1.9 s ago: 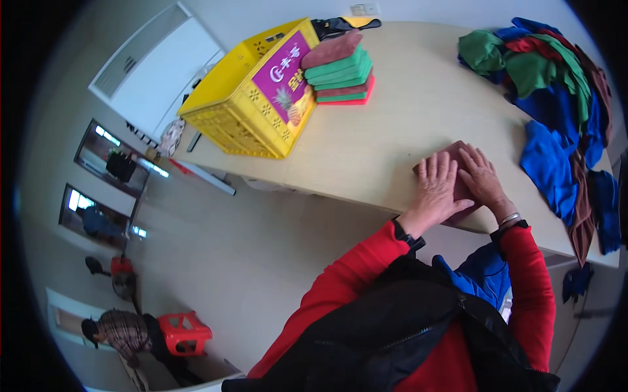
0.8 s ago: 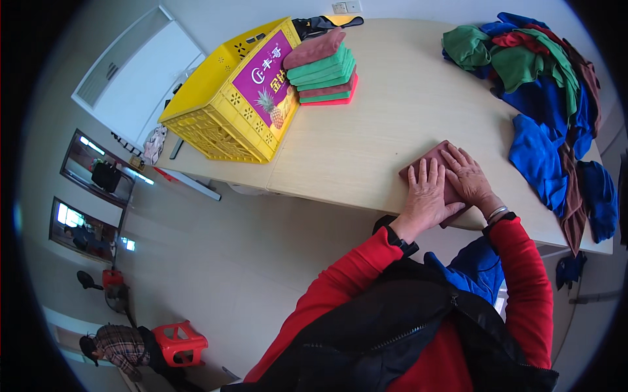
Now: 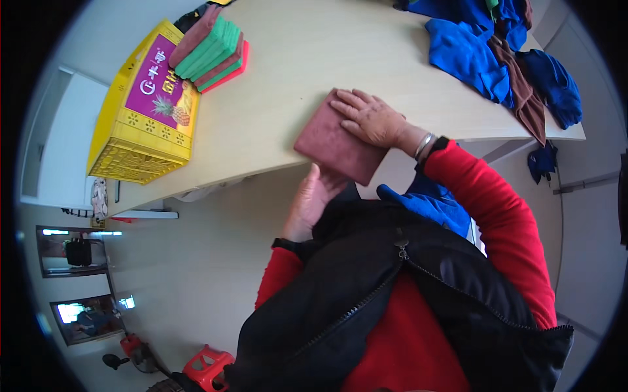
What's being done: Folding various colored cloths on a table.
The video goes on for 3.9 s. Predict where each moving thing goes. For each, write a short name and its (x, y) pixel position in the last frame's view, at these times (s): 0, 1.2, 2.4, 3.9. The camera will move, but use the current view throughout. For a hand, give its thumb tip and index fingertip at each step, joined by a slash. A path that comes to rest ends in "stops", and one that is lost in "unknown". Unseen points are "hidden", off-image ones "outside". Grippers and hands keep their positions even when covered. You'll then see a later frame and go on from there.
folded brown cloth: (343, 137) (195, 31) (207, 30) (194, 30)
left hand: (318, 165)/(334, 157) (175, 33)/(188, 27) (222, 19)/(222, 15) unknown

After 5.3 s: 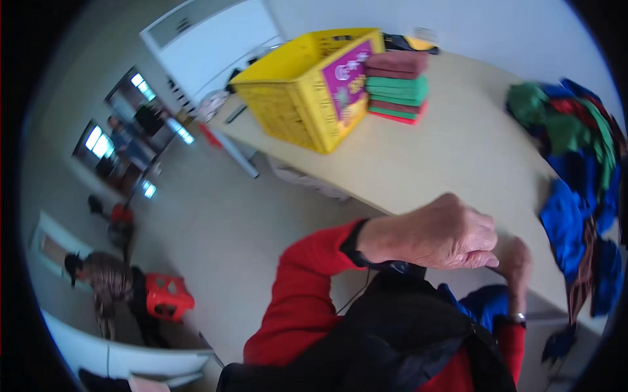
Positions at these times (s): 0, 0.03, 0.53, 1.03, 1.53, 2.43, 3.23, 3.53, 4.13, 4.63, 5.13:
blue cloth: (563, 227) (563, 227) (563, 227) (560, 207) (497, 225) (466, 203) (464, 169) (499, 163) (518, 138) (481, 194) (475, 202)
left hand: (483, 264)/(470, 250) (473, 258)/(457, 246) (436, 253)/(427, 252) (428, 246)/(425, 247) (444, 244)/(457, 209) (475, 146)/(475, 144) (415, 77)/(413, 76) (417, 80)/(417, 80) (453, 57)/(451, 58) (401, 195)/(404, 192) (401, 193)/(405, 188)
right hand: (507, 253)/(512, 237) (523, 250)/(530, 235) (576, 246)/(585, 240) (563, 192)/(564, 191) (493, 228)/(493, 221) (522, 216)/(520, 206) (544, 172)/(542, 168) (585, 166)/(581, 158) (586, 134)/(586, 125) (511, 255)/(508, 249) (500, 250)/(501, 247)

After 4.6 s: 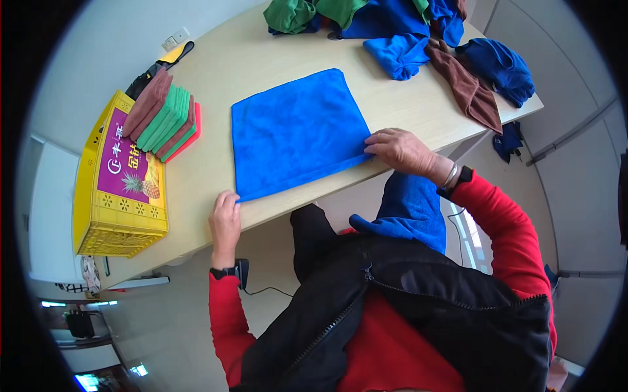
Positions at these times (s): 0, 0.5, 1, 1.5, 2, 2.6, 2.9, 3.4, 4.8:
blue cloth: (296, 132) (296, 145) (297, 145) (300, 143) (301, 144) (299, 147) (299, 145) (302, 141) (299, 146)
left hand: (237, 203)/(236, 199) (235, 202)/(234, 194) (268, 123)/(258, 109) (251, 136)/(240, 123) (270, 189)/(256, 171) (263, 219)/(255, 197) (258, 222)/(255, 211) (257, 196)/(252, 184) (231, 147)/(231, 139)
right hand: (379, 150)/(370, 148) (362, 158)/(361, 153) (288, 114)/(293, 94) (328, 100)/(337, 83) (327, 162)/(325, 136) (367, 179)/(356, 151) (374, 175)/(360, 161) (350, 156)/(344, 134) (347, 99)/(344, 96)

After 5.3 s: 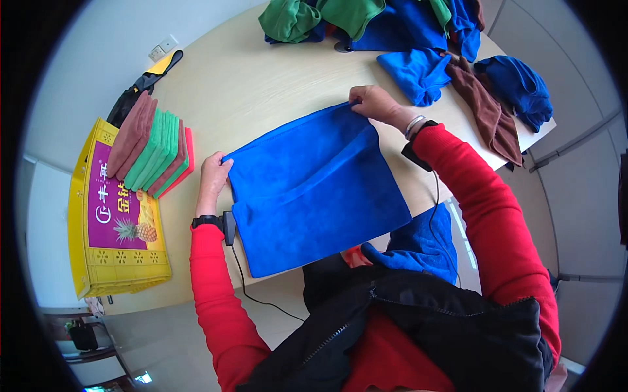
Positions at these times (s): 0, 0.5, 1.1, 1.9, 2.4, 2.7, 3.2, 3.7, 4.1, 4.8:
blue cloth: (314, 191) (311, 185) (312, 184) (307, 173) (279, 148) (311, 213) (296, 167) (280, 114) (313, 184) (320, 202)
left hand: (231, 160)/(229, 162) (231, 155)/(227, 150) (235, 155)/(234, 147) (211, 152)/(208, 150) (102, 193)/(97, 185) (83, 203)/(80, 189) (112, 152)/(114, 146) (160, 172)/(160, 167) (247, 255)/(247, 250) (265, 272)/(263, 267)
right hand: (356, 104)/(352, 100) (353, 104)/(349, 99) (340, 105)/(339, 101) (355, 88)/(357, 83) (457, 32)/(454, 22) (495, 37)/(478, 19) (433, 18)/(432, 10) (409, 77)/(407, 68) (402, 214)/(399, 212) (404, 215)/(400, 204)

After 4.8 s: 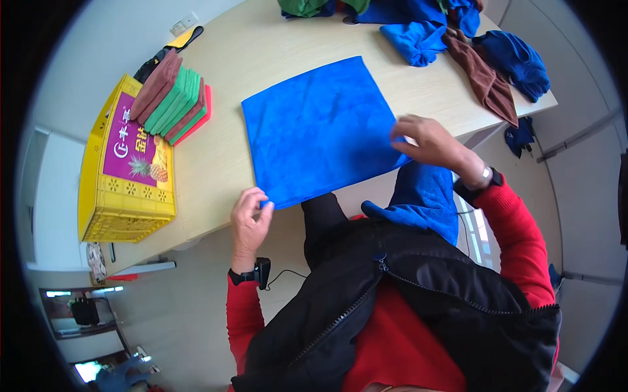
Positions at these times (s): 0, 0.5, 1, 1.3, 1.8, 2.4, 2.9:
left hand: (264, 203)/(263, 197) (279, 163)/(265, 140) (274, 140)/(261, 118) (275, 118)/(264, 102) (284, 131)/(272, 111) (290, 172)/(275, 151) (274, 204)/(277, 189)
right hand: (396, 148)/(392, 138) (312, 130)/(314, 103) (314, 99)/(318, 77) (305, 95)/(310, 76) (345, 104)/(349, 79) (376, 130)/(378, 105) (408, 157)/(388, 130)

